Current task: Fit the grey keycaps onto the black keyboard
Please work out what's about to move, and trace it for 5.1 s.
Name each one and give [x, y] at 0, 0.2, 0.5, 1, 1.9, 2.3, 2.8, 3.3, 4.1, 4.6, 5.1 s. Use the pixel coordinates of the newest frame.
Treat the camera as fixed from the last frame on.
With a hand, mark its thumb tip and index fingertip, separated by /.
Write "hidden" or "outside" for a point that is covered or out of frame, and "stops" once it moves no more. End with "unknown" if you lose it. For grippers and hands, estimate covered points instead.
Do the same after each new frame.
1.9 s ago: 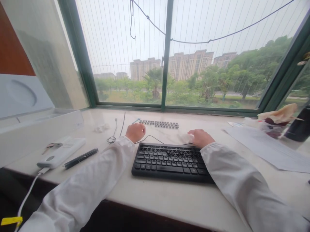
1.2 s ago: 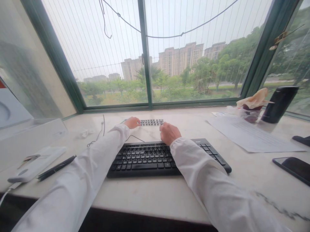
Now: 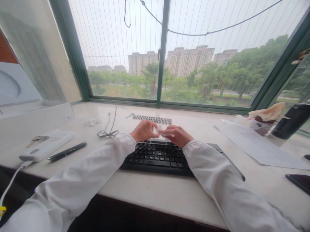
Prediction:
white tissue: [159, 131] [159, 131] [170, 126] [167, 129] [159, 135] stops
grey keycap: [156, 131] [156, 131] [159, 131] [162, 138] [159, 146] [159, 147] [159, 148] [159, 149] [159, 149] [158, 149] hidden
left hand: [158, 135]/[158, 133] [159, 135]/[157, 133] [158, 134]/[158, 131] [162, 142]/[161, 139] [158, 148]/[158, 147] [158, 148]/[157, 147] [159, 150]/[157, 148] [159, 150]/[157, 148] [158, 150]/[156, 148] [157, 148]/[157, 150] [152, 133]/[151, 133]
right hand: [164, 135]/[157, 133] [166, 133]/[160, 134] [175, 129]/[171, 129] [162, 137]/[164, 138] [160, 149]/[161, 148] [160, 149]/[161, 148] [160, 150]/[162, 150] [159, 149]/[162, 149] [160, 149]/[161, 149] [160, 149]/[162, 149] [171, 131]/[173, 132]

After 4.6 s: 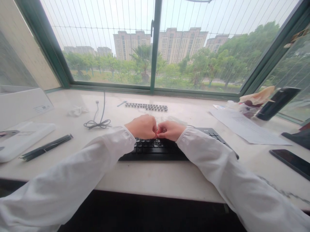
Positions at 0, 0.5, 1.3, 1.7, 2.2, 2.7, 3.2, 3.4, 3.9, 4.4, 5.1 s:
white tissue: [164, 119] [164, 119] [178, 120] [181, 119] [179, 122] [178, 120] [173, 126] [173, 125] [192, 120] [191, 133] [196, 133]
grey keycap: hidden hidden hidden [148, 106] [150, 106] [160, 117] [162, 117] [162, 117] [164, 117] [166, 116] [169, 114]
left hand: [156, 136]/[155, 137] [148, 120]/[148, 121] [147, 110]/[146, 107] [148, 108]/[147, 107] [150, 109]/[148, 107] [161, 119]/[161, 117] [163, 121]/[162, 120] [163, 121]/[163, 119] [163, 119]/[165, 117] [165, 116]/[166, 113] [167, 115]/[166, 114]
right hand: [158, 137]/[159, 136] [169, 117]/[171, 119] [172, 121]/[169, 117] [167, 121]/[168, 117] [168, 124]/[169, 123] [165, 114]/[160, 114] [162, 122]/[159, 122] [163, 119]/[160, 121] [173, 111]/[170, 111] [168, 114]/[161, 115] [172, 109]/[169, 110]

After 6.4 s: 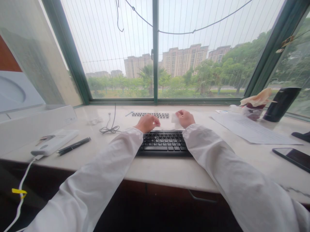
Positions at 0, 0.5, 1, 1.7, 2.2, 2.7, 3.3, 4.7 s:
white tissue: [175, 119] [168, 126] stops
grey keycap: [165, 123] [165, 122] [164, 120] [164, 120] [163, 117] [163, 126] [161, 136] [161, 136]
left hand: [161, 125]/[161, 126] [160, 129]/[161, 129] [165, 120]/[164, 122] [165, 119]/[163, 120] [165, 120]/[164, 117] [163, 129]/[162, 127] [159, 138]/[159, 135] [160, 138]/[158, 135]
right hand: [176, 113]/[175, 115] [171, 118]/[172, 120] [164, 123]/[162, 118] [164, 123]/[162, 119] [164, 119]/[164, 115] [163, 125]/[164, 127] [161, 137]/[162, 136] [161, 138]/[163, 137]

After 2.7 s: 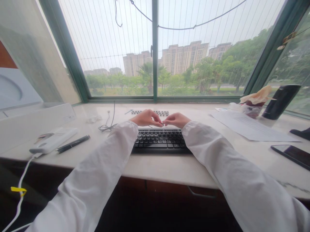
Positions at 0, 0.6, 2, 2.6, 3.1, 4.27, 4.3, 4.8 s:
grey keycap: [163, 124] [160, 134] [160, 134] hidden hidden hidden hidden hidden
left hand: [162, 127]/[161, 124] [159, 135]/[158, 133] [159, 136]/[158, 133] [161, 136]/[160, 135] [160, 136]/[158, 134] [154, 123]/[152, 122] [152, 123]/[150, 121] [146, 117]/[143, 118]
right hand: [162, 123]/[164, 125] [161, 135]/[161, 134] [161, 136]/[162, 135] [163, 135]/[160, 135] [162, 135]/[163, 133] [167, 123]/[169, 123] [170, 122]/[171, 122] [180, 118]/[182, 118]

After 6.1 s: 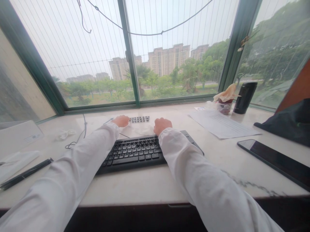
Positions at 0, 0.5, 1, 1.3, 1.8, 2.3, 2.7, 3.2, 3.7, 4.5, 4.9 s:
white tissue: [149, 130] [149, 130] [147, 130] [149, 130] [141, 127] [136, 133] [142, 133] [136, 135] [133, 134] [126, 134] [124, 136]
grey keycap: hidden hidden [131, 119] [132, 120] [132, 128] [133, 130] [134, 128] [133, 128] [134, 125] [134, 127] hidden
left hand: [128, 122]/[130, 121] [133, 122]/[132, 121] [132, 121]/[130, 119] [133, 123]/[132, 120] [132, 131]/[133, 128] [134, 132]/[134, 131] [134, 130]/[133, 129] [134, 130]/[134, 127] stops
right hand: [155, 126]/[156, 125] [155, 126]/[156, 125] [147, 127]/[150, 124] [150, 131]/[153, 130] [139, 123]/[140, 121] [136, 131]/[135, 131] [138, 127]/[139, 127] [132, 127]/[133, 131] [132, 127]/[133, 129] [133, 125]/[133, 125] [132, 125]/[134, 128]

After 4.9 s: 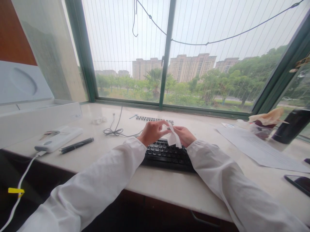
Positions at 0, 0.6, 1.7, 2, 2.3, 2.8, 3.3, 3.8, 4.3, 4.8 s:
white tissue: [173, 136] [173, 132] [174, 134] [186, 128] [175, 137] stops
left hand: [172, 131]/[168, 127] [172, 125]/[169, 125] [172, 125]/[170, 129] [172, 130]/[170, 128] [168, 133]/[170, 129] [168, 133]/[171, 130] [169, 133]/[170, 129] stops
right hand: [170, 126]/[167, 129] [172, 122]/[170, 124] [173, 121]/[170, 122] [185, 118]/[186, 121] [181, 128]/[185, 123] [169, 133]/[168, 132] stops

